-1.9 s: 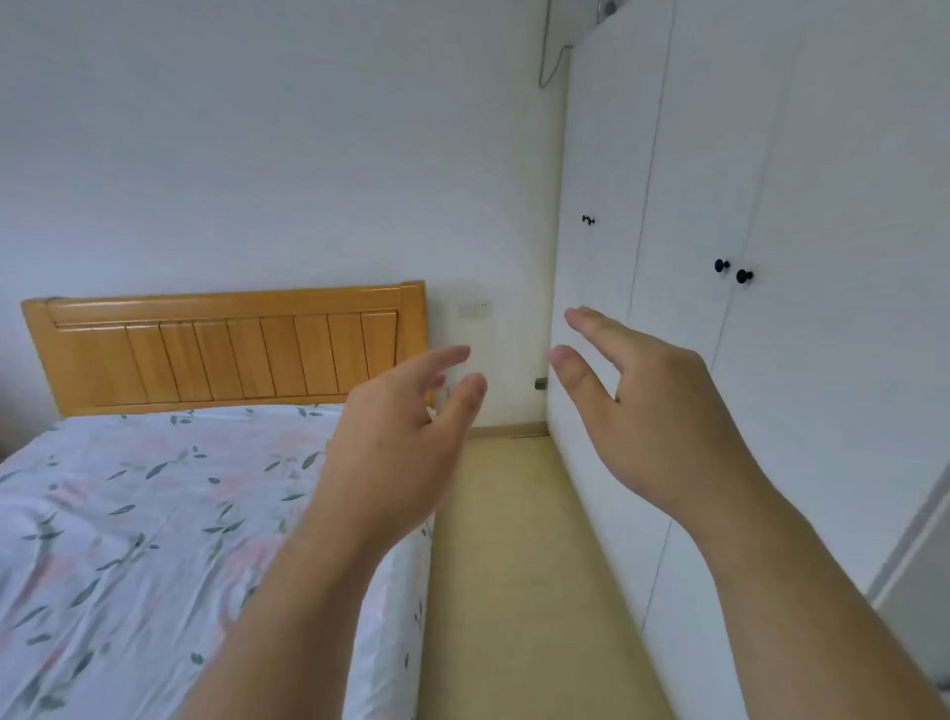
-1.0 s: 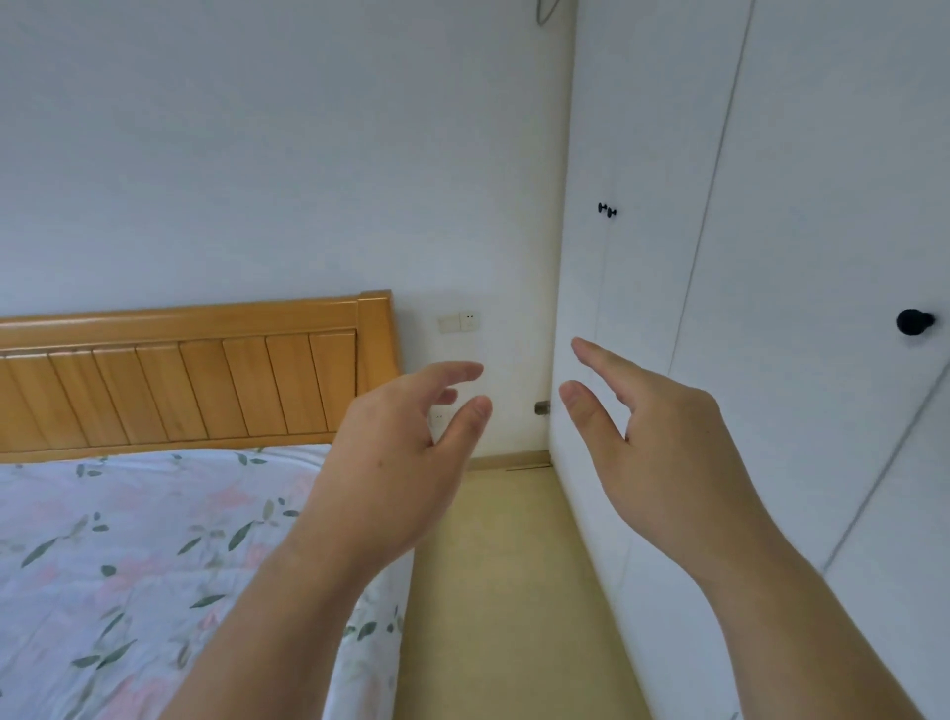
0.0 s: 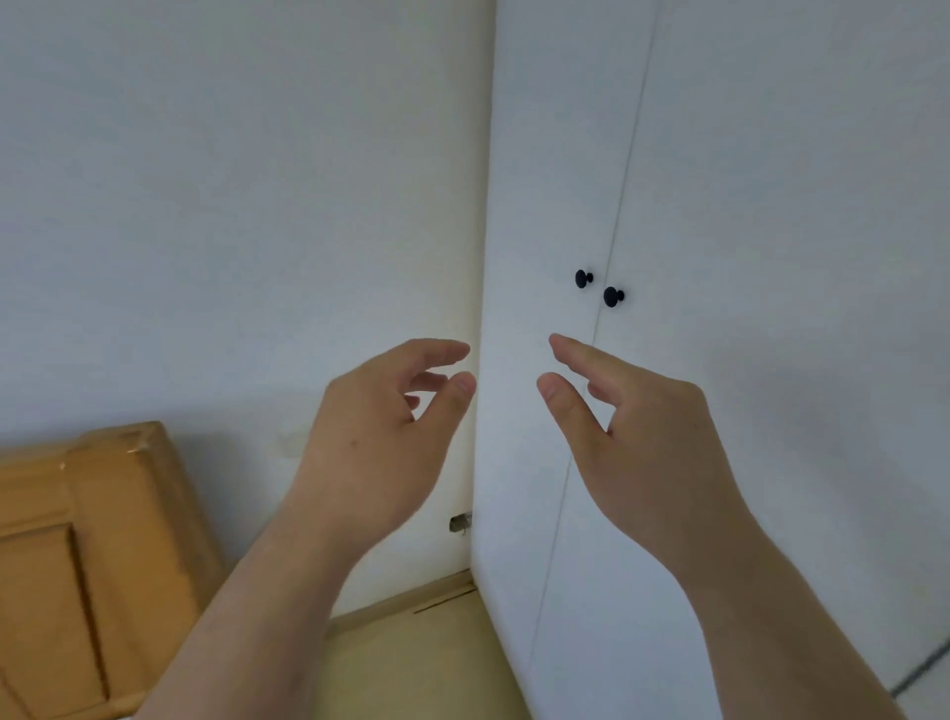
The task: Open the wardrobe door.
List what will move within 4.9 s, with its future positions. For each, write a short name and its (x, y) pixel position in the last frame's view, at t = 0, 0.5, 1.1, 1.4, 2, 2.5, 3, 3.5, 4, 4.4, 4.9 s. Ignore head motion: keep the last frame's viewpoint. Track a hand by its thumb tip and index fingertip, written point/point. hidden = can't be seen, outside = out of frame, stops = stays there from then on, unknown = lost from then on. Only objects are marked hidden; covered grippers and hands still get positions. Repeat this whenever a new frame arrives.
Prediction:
white wardrobe door with black knob: (542, 297) (542, 297) (542, 297) (545, 256) (495, 267) (423, 268) (394, 254) stops
white wardrobe door with black knob: (779, 327) (779, 327) (779, 327) (779, 327) (779, 327) (779, 327) (779, 327) (779, 327) (880, 329) (869, 375) (731, 413)
left hand: (464, 373)/(475, 346) (513, 268)/(521, 260) (573, 286)/(577, 273) (575, 286)/(583, 276) (461, 265)/(466, 274) (345, 265)/(355, 255) (292, 257)/(306, 254) (348, 252)/(348, 251) (497, 257)/(504, 267) (532, 281)/(541, 292) (534, 290)/(546, 306)
right hand: (550, 376)/(549, 332) (538, 254)/(547, 243) (581, 281)/(599, 274) (574, 295)/(592, 292) (481, 282)/(476, 299) (363, 272)/(361, 282) (305, 257)/(310, 257) (373, 263)/(375, 252) (559, 273)/(587, 262) (575, 285)/(586, 303) (508, 267)/(503, 320)

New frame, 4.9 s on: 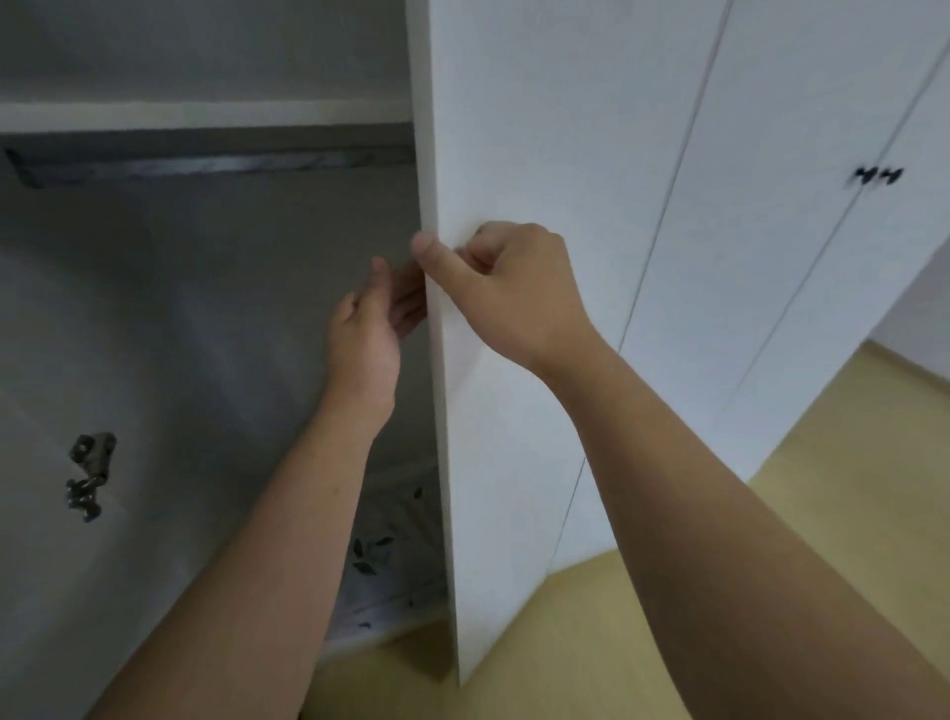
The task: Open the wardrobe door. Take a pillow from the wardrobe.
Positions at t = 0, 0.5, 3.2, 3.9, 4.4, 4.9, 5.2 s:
white wardrobe door with black knob: (549, 252) (700, 314) (714, 469) stops
floral pillow: (389, 564) (389, 564) (410, 532) (420, 545) (479, 590) (513, 602) (487, 615)
left hand: (376, 262)/(427, 266) (630, 286)/(686, 324) (441, 581)/(441, 585) (406, 577)/(388, 544) (451, 605)/(418, 572) (486, 575)/(469, 560) (461, 578)/(418, 547)
right hand: (425, 233)/(486, 299) (701, 258)/(761, 379) (486, 552)/(485, 545) (423, 531)/(419, 533) (430, 496)/(435, 511) (490, 580)/(508, 485) (460, 599)/(448, 523)

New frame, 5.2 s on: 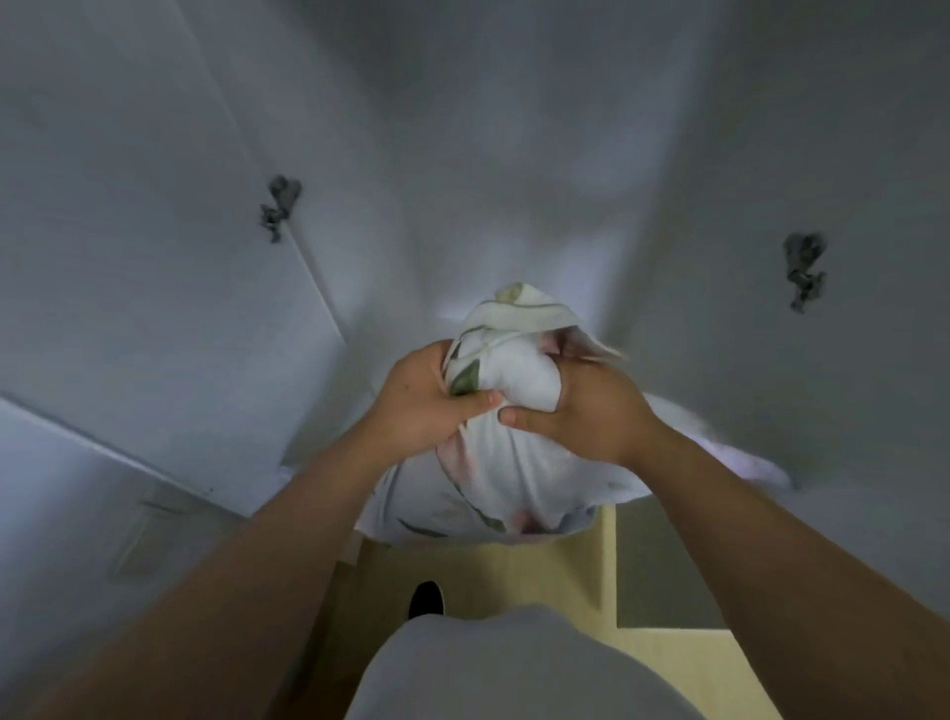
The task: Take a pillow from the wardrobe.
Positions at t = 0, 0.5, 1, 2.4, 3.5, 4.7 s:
white wardrobe door with black knob: (141, 282) (141, 282) outside (337, 56) (371, 44) (371, 44)
white wardrobe door with black knob: (868, 401) (868, 401) (868, 401) (868, 401) (868, 401) outside
floral pillow: (520, 445) (412, 463) (332, 482) (553, 373) (528, 428) outside
left hand: (504, 397)/(482, 359) (247, 418)/(213, 370) (140, 388)/outside (515, 182)/(479, 214) (644, 269)/(610, 282) (938, 586)/(883, 590)
right hand: (494, 411)/(520, 354) (292, 416)/(316, 362) (185, 429)/(223, 384) (520, 233)/(557, 266) (586, 317)/(616, 348) (877, 715)/outside

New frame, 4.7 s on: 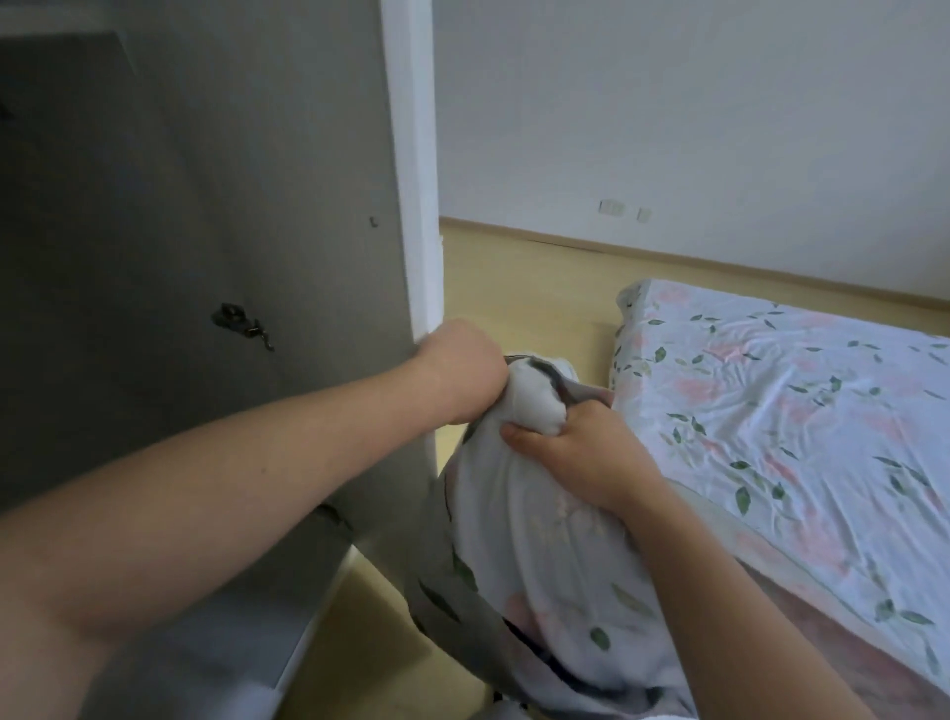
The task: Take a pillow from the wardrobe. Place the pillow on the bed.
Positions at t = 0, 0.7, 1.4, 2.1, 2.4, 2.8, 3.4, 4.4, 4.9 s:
white wardrobe door with black knob: (312, 252) (13, 304) outside (18, 257) (18, 257) hidden hidden hidden hidden
floral pillow: (549, 549) (295, 618) (211, 601) (392, 449) (493, 374) (596, 310) (709, 333) (695, 598) (814, 682)
left hand: (460, 371)/(459, 393) (171, 486)/(178, 414) (85, 466)/(106, 401) (336, 382)/(367, 323) (470, 347)/(485, 314) (630, 292)/(620, 283) (744, 299)/(742, 310) (770, 554)/(711, 568) (843, 610)/(812, 640)
right hand: (508, 423)/(533, 442) (187, 503)/(255, 496) (106, 486)/(191, 492) (360, 337)/(393, 346) (490, 290)/(513, 298) (647, 274)/(712, 271) (625, 411)/(725, 441) (892, 634)/outside outside

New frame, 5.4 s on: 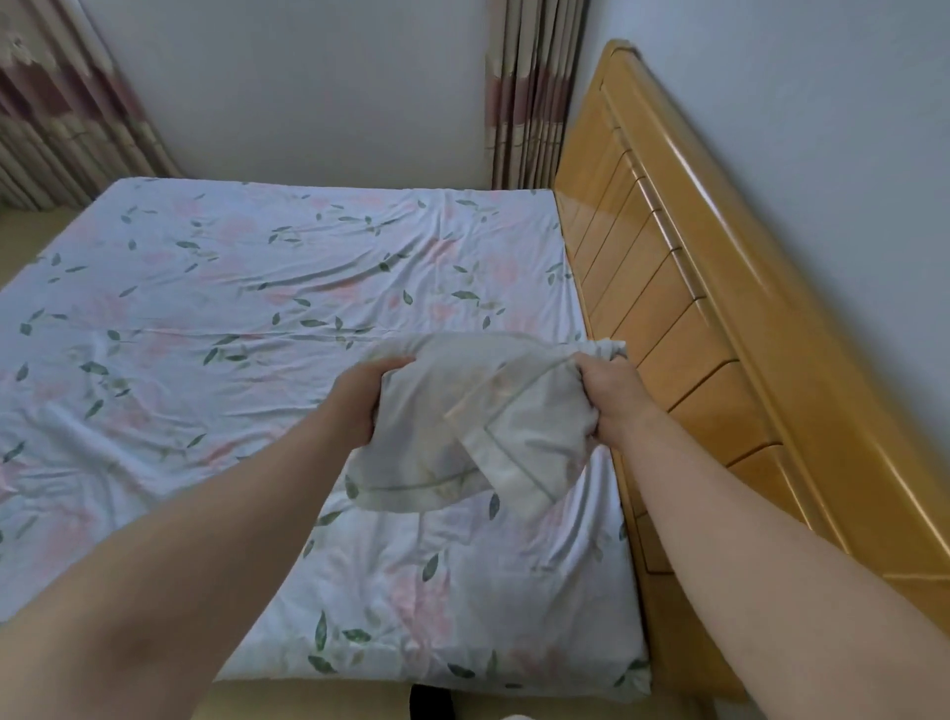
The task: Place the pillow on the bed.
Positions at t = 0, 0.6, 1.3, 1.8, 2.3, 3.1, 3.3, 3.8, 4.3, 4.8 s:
floral pillow: (475, 416) (517, 374) hidden hidden (532, 469) (526, 460) (543, 467) (540, 474) (542, 475) (543, 506)
left hand: (421, 358)/(415, 366) (487, 431)/(484, 419) unknown
right hand: (561, 368)/(560, 367) (600, 419)/(616, 398) unknown

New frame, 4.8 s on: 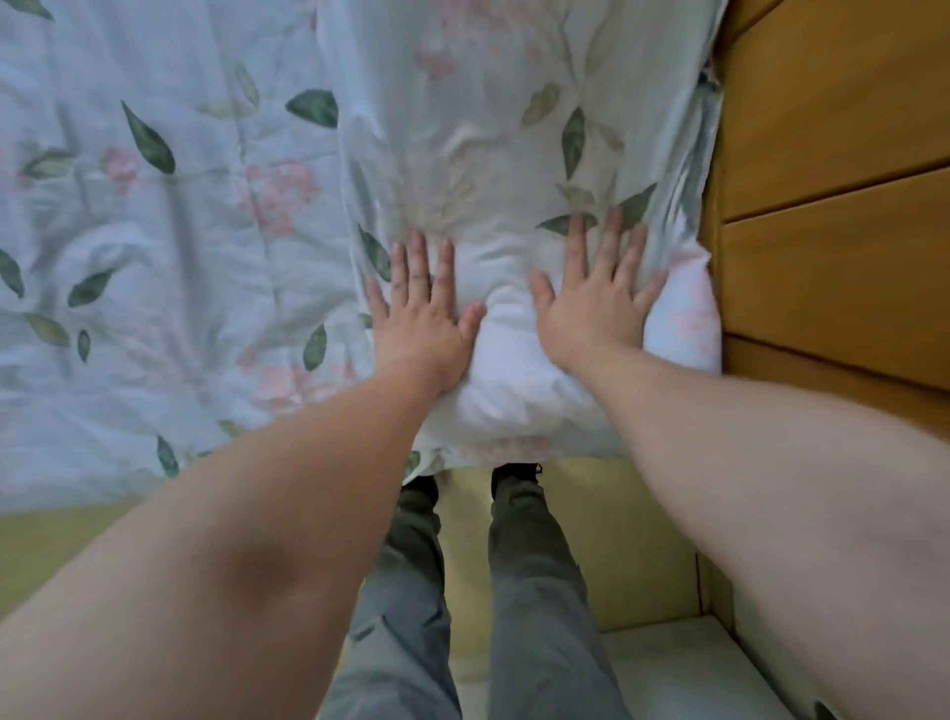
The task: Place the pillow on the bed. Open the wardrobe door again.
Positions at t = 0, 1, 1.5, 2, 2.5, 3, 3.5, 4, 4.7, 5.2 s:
floral pillow: (520, 200) (526, 48) stops

